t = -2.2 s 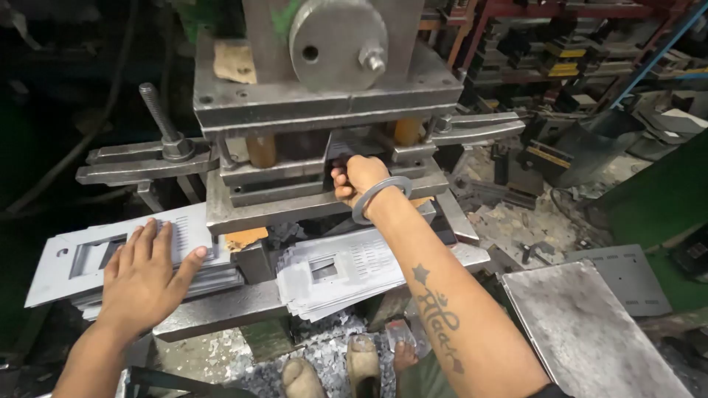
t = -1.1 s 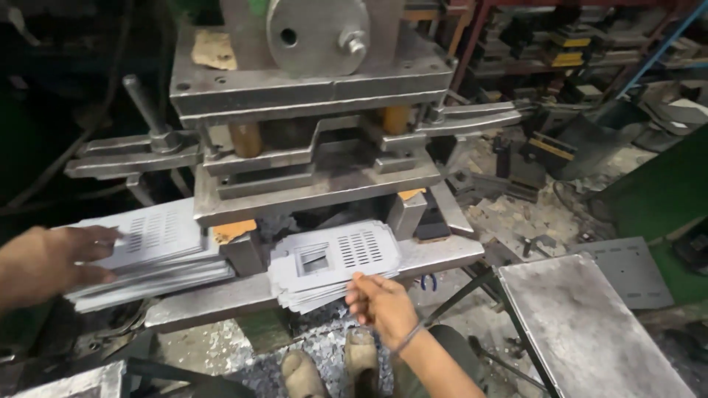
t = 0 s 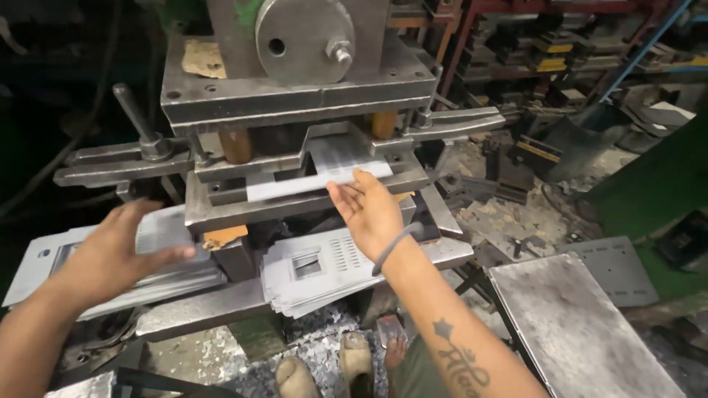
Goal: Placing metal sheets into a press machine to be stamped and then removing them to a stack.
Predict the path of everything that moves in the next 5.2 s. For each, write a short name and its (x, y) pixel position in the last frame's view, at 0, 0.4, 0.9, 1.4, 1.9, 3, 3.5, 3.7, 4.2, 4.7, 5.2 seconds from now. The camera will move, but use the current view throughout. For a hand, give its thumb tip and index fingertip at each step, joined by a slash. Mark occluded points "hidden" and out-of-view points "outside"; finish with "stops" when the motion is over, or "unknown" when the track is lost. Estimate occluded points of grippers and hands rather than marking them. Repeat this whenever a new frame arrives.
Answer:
slotted metal sheet: (321, 171) (322, 145) (318, 145) (319, 139) (319, 143) (301, 259) stops
slotted metal sheet: (94, 254) (94, 254) (94, 254) (94, 254) (94, 254) (105, 251) (266, 285) (319, 226) (320, 164) (328, 143) (323, 145)
left hand: (190, 257)/(152, 206) (204, 289)/(158, 223) (206, 286)/(160, 224) (204, 284)/(158, 223) (203, 280)/(159, 222) (72, 295)/(72, 261) (256, 346)/(256, 298) (229, 282)/(162, 203) (208, 288)/(141, 229) (203, 281)/(141, 227) (203, 283)/(138, 227)
right hand: (360, 173)/(350, 176) (330, 174)/(316, 172) (332, 171)/(319, 164) (333, 165)/(323, 160) (338, 169)/(325, 157) (366, 291)/(357, 310) (302, 297)/(302, 281) (352, 233)/(349, 225) (323, 193)/(311, 188) (346, 165)/(332, 162) (329, 163)/(321, 161)

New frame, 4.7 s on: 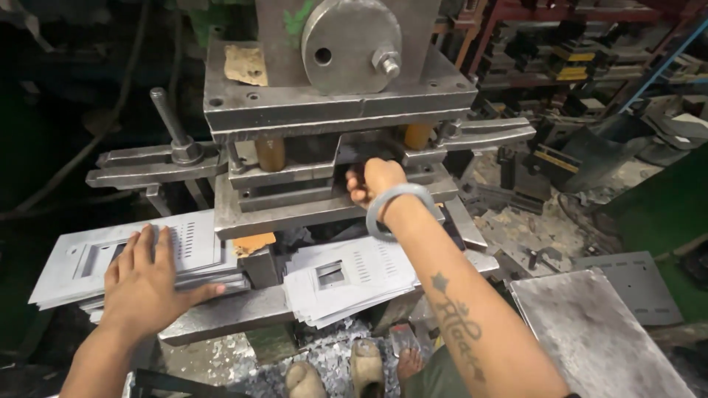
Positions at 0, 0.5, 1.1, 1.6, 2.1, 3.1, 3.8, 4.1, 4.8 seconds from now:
slotted metal sheet: (354, 151) (348, 153) (348, 160) (336, 260) (345, 270) stops
slotted metal sheet: (122, 255) (122, 255) (122, 255) (136, 257) (216, 292) (344, 175) (345, 151) stops
left hand: (223, 287)/(162, 232) (223, 289)/(159, 231) (223, 286)/(162, 231) (186, 295)/(171, 239) (227, 323)/(254, 265) (216, 283)/(167, 233) stops
right hand: (370, 174)/(356, 170) (352, 171)/(345, 169) (357, 173)/(345, 164) (370, 288)/(366, 287) (318, 345)/(301, 302) (358, 197)/(345, 193) (352, 177)/(341, 168) stops

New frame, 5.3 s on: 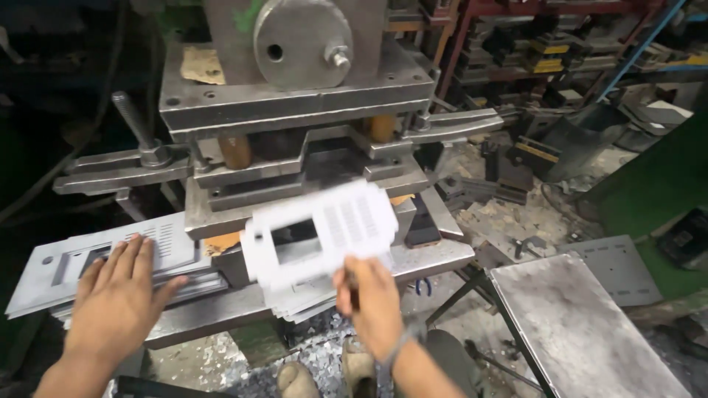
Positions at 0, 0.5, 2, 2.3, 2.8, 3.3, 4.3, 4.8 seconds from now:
slotted metal sheet: (320, 234) (324, 267) (324, 267) (324, 267) (324, 267) (324, 267) (324, 267) hidden
slotted metal sheet: (103, 261) (116, 248) (322, 193) (333, 160) (327, 148) (328, 147) (327, 247) (325, 263)
left hand: (183, 278)/(142, 243) (126, 264)/(84, 232) (179, 293)/(128, 237) (177, 304)/(124, 252) (178, 304)/(122, 253) (177, 305)/(124, 252) (114, 298)/(121, 256) (71, 307)/(64, 280)
right hand: (350, 259)/(352, 266) (357, 281)/(348, 305) (353, 188)/(346, 191) (339, 199)/(326, 195) (343, 171)/(329, 172) (334, 174)/(324, 166) (360, 270)/(356, 273) (360, 327)/(353, 345)

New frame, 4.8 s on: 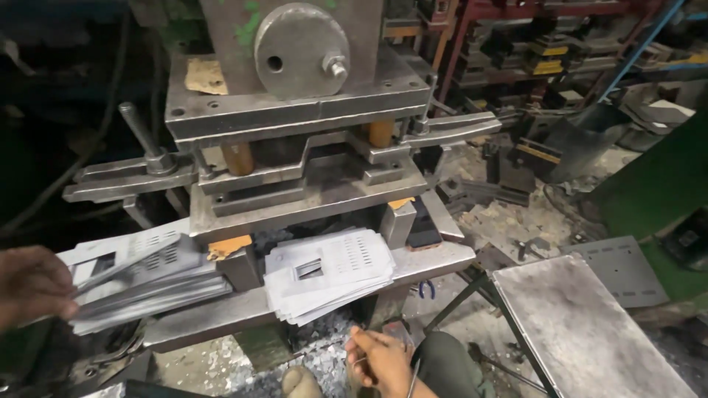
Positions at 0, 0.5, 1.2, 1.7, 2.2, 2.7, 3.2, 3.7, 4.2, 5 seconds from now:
slotted metal sheet: (116, 265) (90, 227) (70, 267) (274, 257) (319, 171) (317, 152) (320, 155) (319, 155) (317, 160) (322, 264)
slotted metal sheet: hidden (84, 273) (84, 273) (84, 273) (84, 273) (84, 273) (84, 273) (84, 273) (84, 273) (100, 263)
left hand: (72, 313)/(66, 287) (28, 271)/(40, 239) (7, 292)/(7, 280) (219, 322)/(251, 282) (174, 267)/(145, 245) (176, 265)/(146, 243) (177, 266)/(147, 245) (176, 267)/(146, 246) (175, 264)/(144, 243) (66, 304)/(89, 258)
right hand: (357, 330)/(351, 348) (353, 371)/(347, 384) (342, 379)/(335, 386) (329, 270)/(321, 267) (333, 210)/(323, 202) (338, 177)/(323, 174) (340, 178)/(329, 171) (337, 174)/(328, 169) (335, 171)/(326, 168) (349, 294)/(344, 313)

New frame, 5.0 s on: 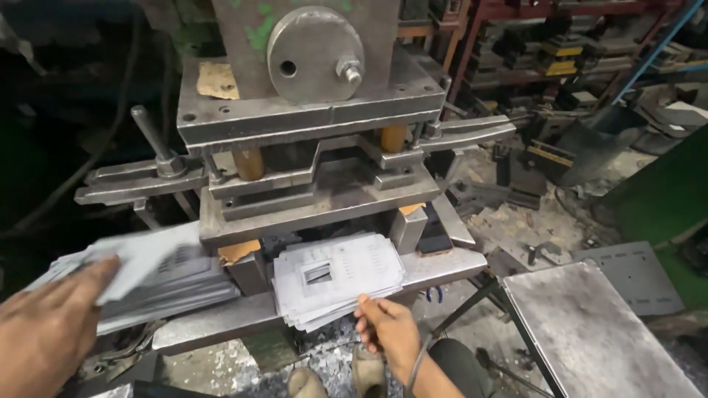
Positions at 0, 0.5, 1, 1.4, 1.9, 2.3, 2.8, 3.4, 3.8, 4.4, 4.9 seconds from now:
slotted metal sheet: (116, 265) (107, 278) (205, 317) (265, 288) (332, 264) (338, 163) (335, 152) (337, 152) (336, 163) (333, 255) (331, 269)
slotted metal sheet: hidden (121, 259) (121, 259) (121, 259) (121, 259) (121, 259) (121, 259) (121, 259) (121, 259) (121, 259) (213, 298)
left hand: (82, 304)/(104, 258) (131, 329)/(141, 274) (249, 344)/(253, 301) (281, 327)/(280, 274) (291, 318)/(292, 287) (182, 262)/(155, 244) (181, 267)/(156, 249) (183, 268)/(156, 250) (182, 267)/(155, 249) (194, 279)/(155, 250) (190, 332)/(203, 288)
right hand: (363, 298)/(358, 317) (354, 326)/(348, 344) (294, 325)/(282, 334) (304, 370)/(294, 318) (358, 291)/(348, 273) (342, 204)/(329, 205) (337, 165)/(330, 175) (347, 178)/(338, 169) (348, 182)/(339, 171) (364, 277)/(364, 285) (282, 343)/(271, 312)

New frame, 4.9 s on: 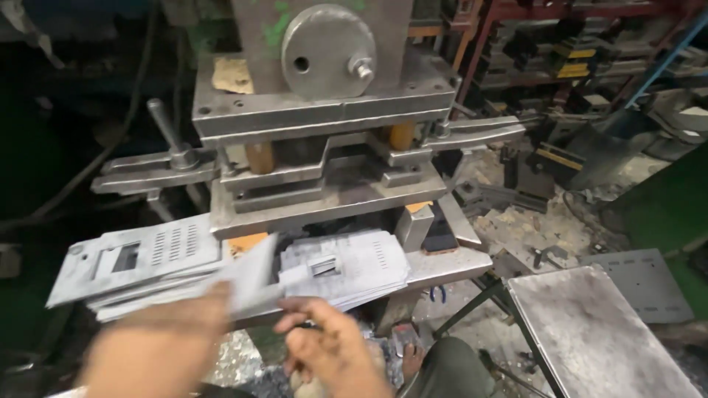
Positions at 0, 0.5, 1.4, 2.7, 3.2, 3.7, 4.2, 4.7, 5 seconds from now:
slotted metal sheet: (227, 287) (337, 226) (344, 152) (329, 197) (345, 266) stops
slotted metal sheet: (136, 254) (136, 254) (136, 254) (136, 254) (141, 251) (254, 298) (344, 179) (346, 152) (345, 153)
left hand: (200, 322)/(214, 281) (253, 316)/(233, 246) (193, 261)/(157, 240) (188, 262)/(155, 239) (127, 286)/(136, 264) (250, 358)/(263, 311) (210, 293)/(164, 240) stops
right hand: (290, 335)/(279, 306) (402, 228)/(386, 230) (362, 175)/(347, 170) (357, 211)/(350, 218) (373, 320)/(364, 343) (311, 345)/(292, 332) (375, 188)/(366, 183) (361, 177)/(350, 174) (367, 177)/(354, 168)

